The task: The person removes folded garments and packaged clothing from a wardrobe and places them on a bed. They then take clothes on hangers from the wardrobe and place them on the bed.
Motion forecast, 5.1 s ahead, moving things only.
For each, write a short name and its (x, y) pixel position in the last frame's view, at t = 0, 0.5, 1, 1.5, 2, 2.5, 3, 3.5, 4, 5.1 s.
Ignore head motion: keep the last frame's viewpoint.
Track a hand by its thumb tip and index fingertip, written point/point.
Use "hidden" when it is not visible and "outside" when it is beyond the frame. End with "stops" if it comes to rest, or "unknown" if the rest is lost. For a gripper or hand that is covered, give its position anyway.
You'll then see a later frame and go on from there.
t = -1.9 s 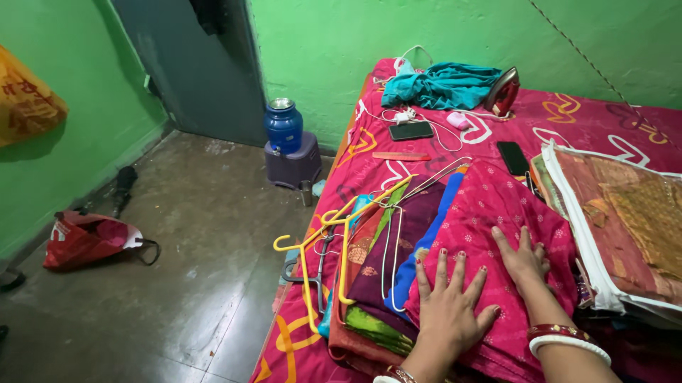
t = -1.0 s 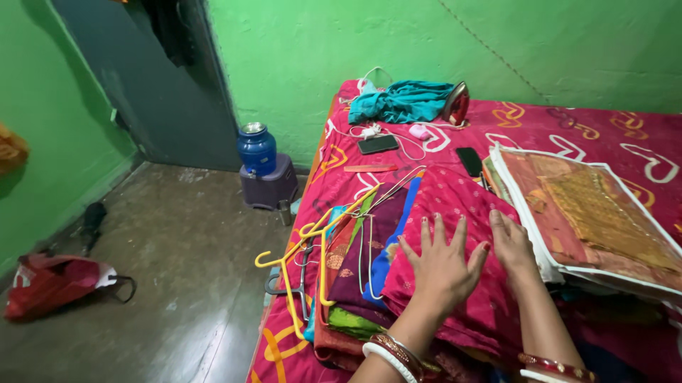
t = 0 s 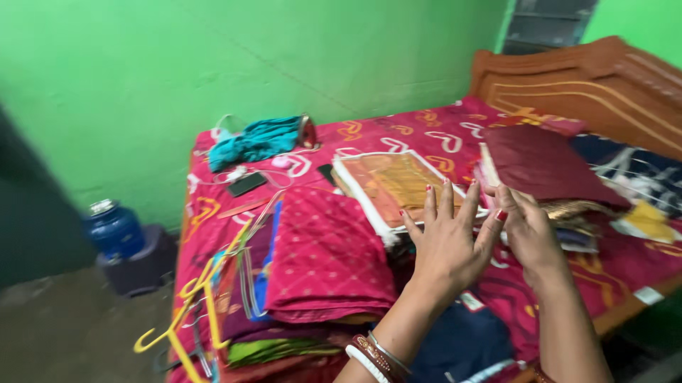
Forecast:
left hand: (501, 219)/(473, 182) outside outside outside outside unknown
right hand: (508, 190)/(487, 190) outside outside outside outside unknown

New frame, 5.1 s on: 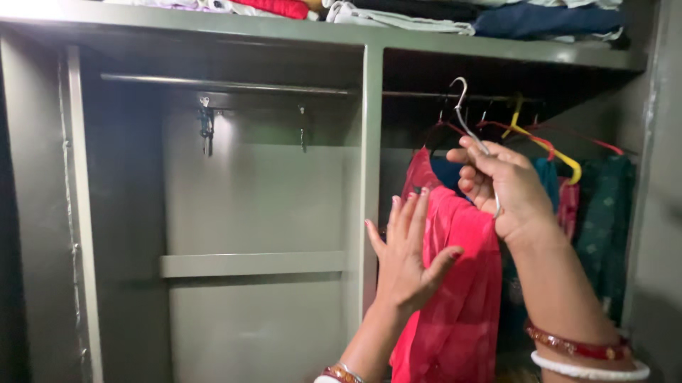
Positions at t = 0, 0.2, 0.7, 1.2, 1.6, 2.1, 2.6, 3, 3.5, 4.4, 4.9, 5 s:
coral-red floral saree on a wire hanger: (456, 285) (479, 286) (524, 343) outside outside hidden hidden hidden hidden hidden hidden hidden
left hand: (464, 248)/(423, 191) (531, 286)/(471, 203) (675, 377)/(545, 226) outside/(614, 334) unknown
right hand: (474, 144)/(464, 143) (500, 152)/(485, 143) (584, 149)/(546, 134) outside/(602, 167) unknown

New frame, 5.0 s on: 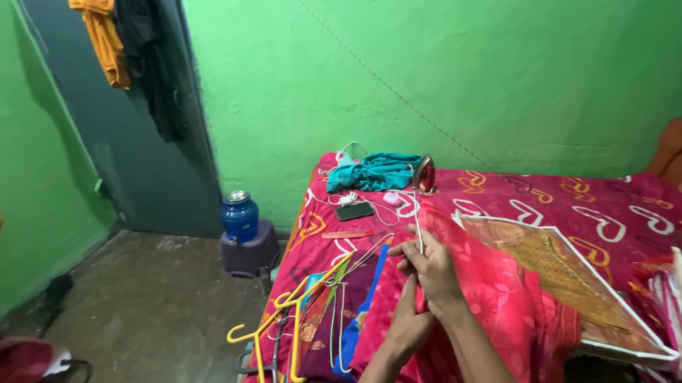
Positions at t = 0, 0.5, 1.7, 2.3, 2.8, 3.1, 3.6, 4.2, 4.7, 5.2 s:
coral-red floral saree on a wire hanger: (496, 298) (473, 304) (458, 308) (452, 315) (452, 315) (452, 315) (452, 315) (452, 315) hidden hidden
left hand: (441, 306)/(419, 265) (399, 315)/(395, 299) (363, 310)/(317, 290) (394, 331)/(360, 303) (438, 320)/(408, 292) (504, 306)/(483, 279) outside unknown
right hand: (406, 243)/(411, 224) (365, 263)/(373, 244) (388, 277)/(412, 258) (389, 292)/(406, 273) (434, 293)/(432, 285) (510, 283)/(499, 272) outside unknown

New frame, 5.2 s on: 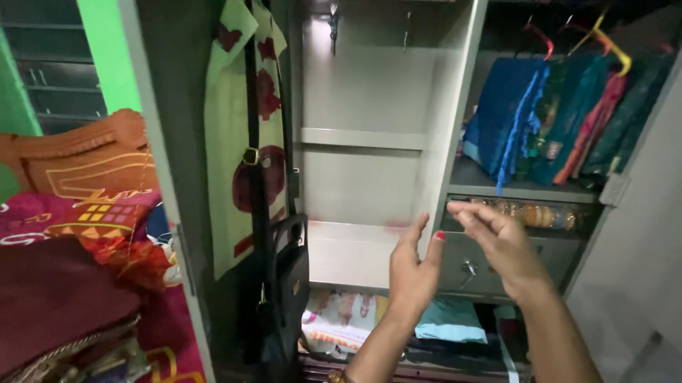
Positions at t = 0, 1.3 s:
left hand: (440, 235)/(426, 213) (494, 126)/(481, 101)
right hand: (463, 216)/(448, 209) (518, 112)/(512, 107)

